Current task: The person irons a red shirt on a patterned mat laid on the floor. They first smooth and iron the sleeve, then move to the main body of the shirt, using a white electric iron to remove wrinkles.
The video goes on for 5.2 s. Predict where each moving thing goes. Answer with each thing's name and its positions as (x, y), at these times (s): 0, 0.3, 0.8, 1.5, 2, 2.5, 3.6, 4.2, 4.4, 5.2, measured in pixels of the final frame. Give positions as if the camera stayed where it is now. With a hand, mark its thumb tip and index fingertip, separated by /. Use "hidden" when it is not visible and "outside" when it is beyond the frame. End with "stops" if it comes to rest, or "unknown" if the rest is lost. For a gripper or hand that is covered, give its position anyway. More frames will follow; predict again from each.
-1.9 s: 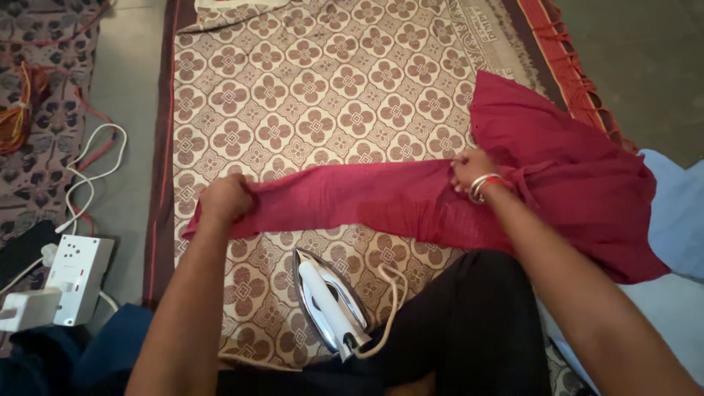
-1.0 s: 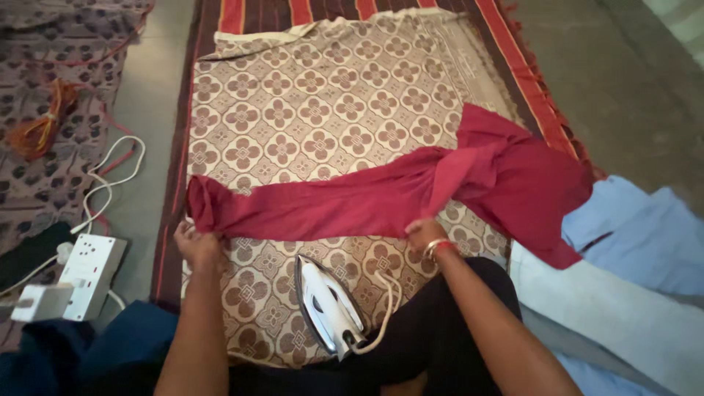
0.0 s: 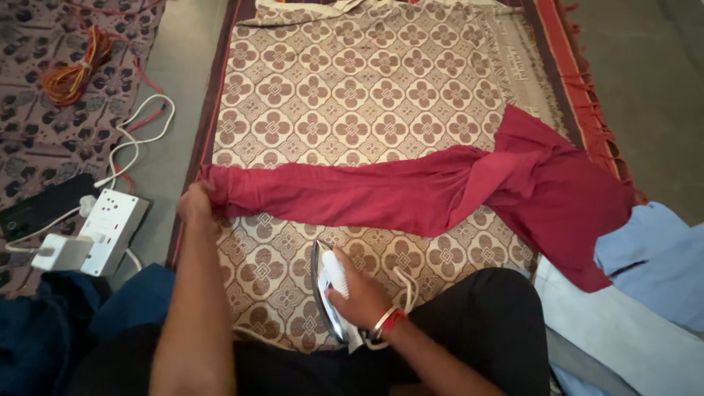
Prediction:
red shirt: (479, 192) (468, 194) (465, 191) (467, 193) (463, 190) (456, 189) (468, 195) stops
white electric iron: (339, 293) (346, 290) (416, 223) (397, 216) (379, 201) (373, 215) (390, 230) (379, 201) (370, 206) (309, 207)
left hand: (205, 186)/(209, 188) (195, 176)/(185, 182) (188, 179)/(180, 181) (207, 197)/(163, 190) (211, 198)/(178, 196) (207, 202)/(197, 210) (337, 265)/(307, 248) (336, 264)/(307, 249) (336, 265)/(309, 249) (329, 265)/(307, 248)
right hand: (326, 294)/(336, 248) (345, 286)/(351, 242) (414, 206)/(418, 180) (392, 196)/(400, 174) (371, 180)/(380, 163) (365, 196)/(374, 182) (392, 192)/(400, 205) (374, 162)/(382, 169) (365, 169)/(375, 180) (294, 174)/(305, 166)

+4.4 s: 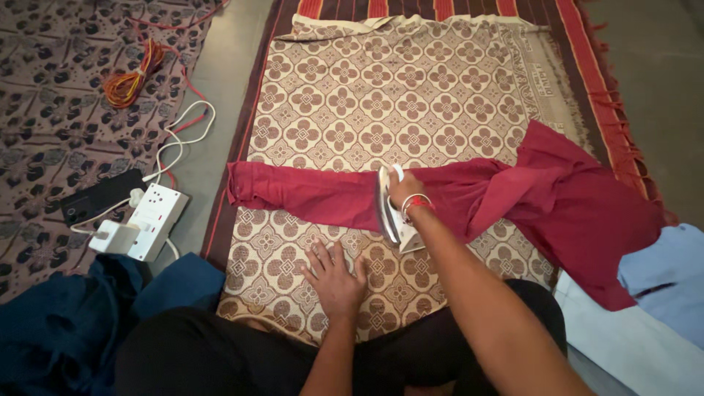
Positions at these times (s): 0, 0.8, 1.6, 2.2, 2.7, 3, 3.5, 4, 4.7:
red shirt: (493, 198) (493, 198) (493, 198) (477, 187) (474, 185) (474, 184) (476, 186) (470, 184) (461, 177)
white electric iron: (396, 206) (337, 202) (388, 219) (351, 201) (314, 196) (305, 195) (356, 205) (348, 189) (284, 164)
left hand: (360, 257)/(335, 241) (353, 257)/(333, 239) (265, 194)/(272, 209) (247, 183)/(229, 193) (246, 182)/(218, 185) (249, 182)/(228, 179) (239, 183)/(221, 181) (233, 182)/(230, 187) (236, 172)/(233, 182)
right hand: (392, 168)/(401, 180) (324, 170)/(334, 163) (373, 199)/(385, 198) (337, 185)/(351, 185) (293, 181)/(311, 182) (285, 178)/(302, 178) (342, 186)/(358, 187) (334, 168)/(348, 168) (267, 150)/(283, 147)

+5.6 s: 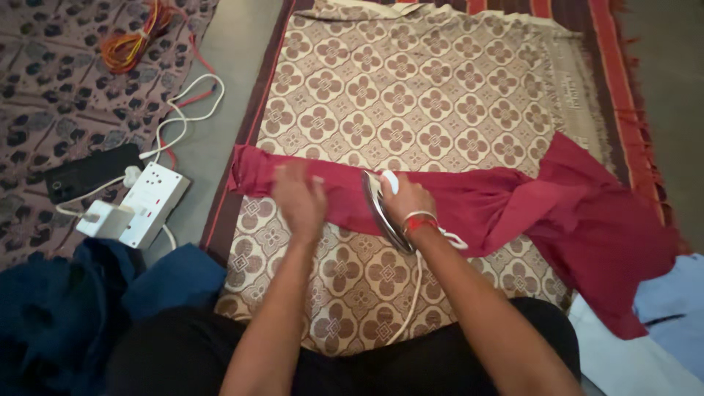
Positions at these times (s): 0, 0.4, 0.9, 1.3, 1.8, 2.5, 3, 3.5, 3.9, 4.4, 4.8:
white electric iron: (388, 210) (430, 204) (424, 221) (418, 249) (383, 247) (428, 245) (433, 265) (429, 263) (430, 258) (425, 242) (421, 240)
left hand: (318, 177)/(299, 165) (366, 206)/(350, 177) (356, 210)/(333, 184) (346, 237)/(314, 216) (333, 234)/(316, 218) (332, 236)/(319, 217) (331, 235)/(318, 217) (333, 237)/(319, 215) stops
right hand: (383, 178)/(396, 183) (430, 170)/(442, 181) (423, 187)/(433, 197) (408, 223)/(418, 227) (372, 220)/(383, 223) (435, 206)/(439, 219) (463, 219)/(446, 242) (466, 225)/(446, 239) (450, 214)/(435, 236) (429, 198)/(428, 221) (418, 198)/(421, 218)

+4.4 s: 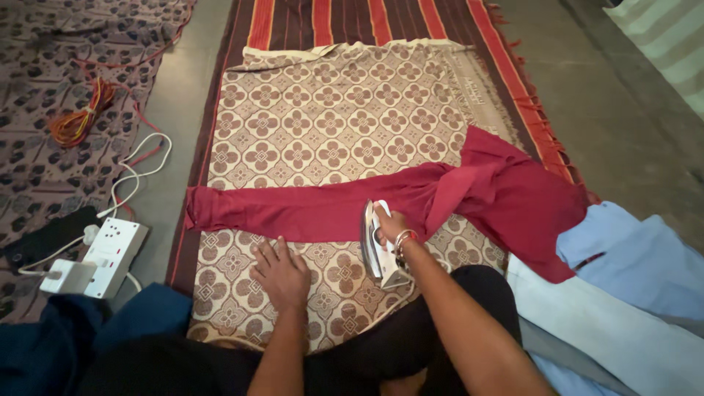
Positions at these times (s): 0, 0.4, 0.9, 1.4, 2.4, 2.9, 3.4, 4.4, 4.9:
white electric iron: (381, 243) (377, 242) (363, 235) (347, 242) (324, 248) (315, 242) (331, 250) (341, 251) (343, 245)
right hand: (375, 203)/(380, 223) (366, 205)/(373, 223) (352, 198)/(360, 217) (332, 209)/(341, 224) (305, 217)/(318, 230) (294, 212)/(307, 224) (316, 212)/(326, 227) (326, 215)/(338, 230) (331, 205)/(341, 222)

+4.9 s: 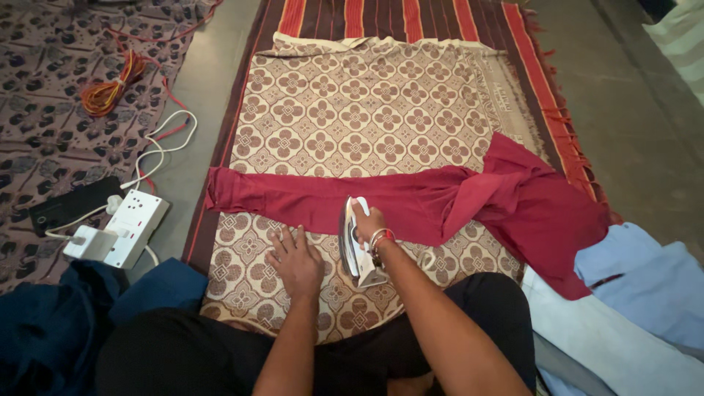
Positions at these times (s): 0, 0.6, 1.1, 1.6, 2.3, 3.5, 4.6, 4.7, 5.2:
red shirt: (458, 204) (458, 204) (458, 204) (458, 204) (458, 204) (467, 205) (484, 226) (484, 227) (461, 223)
white electric iron: (360, 240) (363, 243) (369, 247) (398, 249) (387, 244) (349, 288) stops
left hand: (310, 245)/(298, 226) (310, 245)/(298, 226) (310, 246)/(298, 226) (310, 244)/(299, 225) (310, 243)/(298, 224) (324, 253)/(316, 231) (394, 254)/(384, 214) (409, 249)/(407, 219) (376, 174)/(377, 188)
right hand: (352, 199)/(360, 217) (357, 203)/(366, 217) (364, 205)/(370, 224) (405, 206)/(404, 229) (381, 207)/(389, 218) (448, 214)/(462, 214) (414, 230)/(411, 226) (414, 222)/(412, 214) (435, 233)/(459, 221)

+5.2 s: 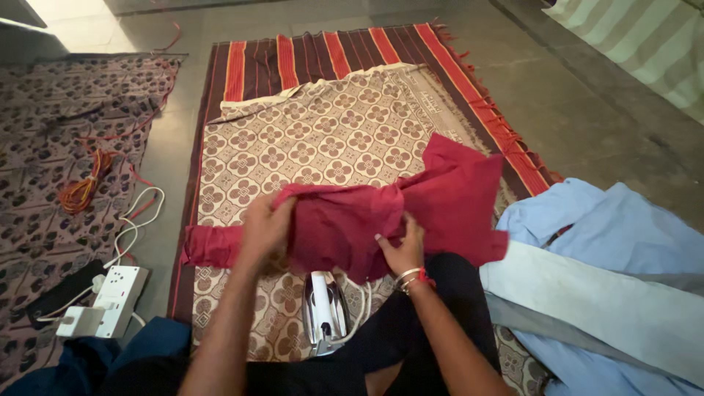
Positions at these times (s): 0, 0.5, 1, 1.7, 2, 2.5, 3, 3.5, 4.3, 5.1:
red shirt: (380, 220) (284, 216) (305, 227) (307, 220) (305, 229) (282, 244) (283, 230) (277, 65) (331, 181) (337, 200)
left hand: (290, 198)/(299, 210) (115, 166)/(121, 171) (308, 241)/(296, 232) (327, 241)/(325, 237) (299, 277)/(285, 272) (233, 313)/(205, 274) (227, 257)/(220, 257) (204, 88)/(201, 74) (190, 251)/(200, 237) (240, 306)/(244, 270)
right hand: (380, 237)/(400, 220) (352, 266)/(351, 242) (364, 244)/(371, 234) (349, 249)/(340, 225) (357, 241)/(360, 217) (345, 235)/(356, 201) (346, 217)/(333, 206) (354, 84)/(354, 60) (415, 235)/(409, 232) (401, 269)/(394, 248)

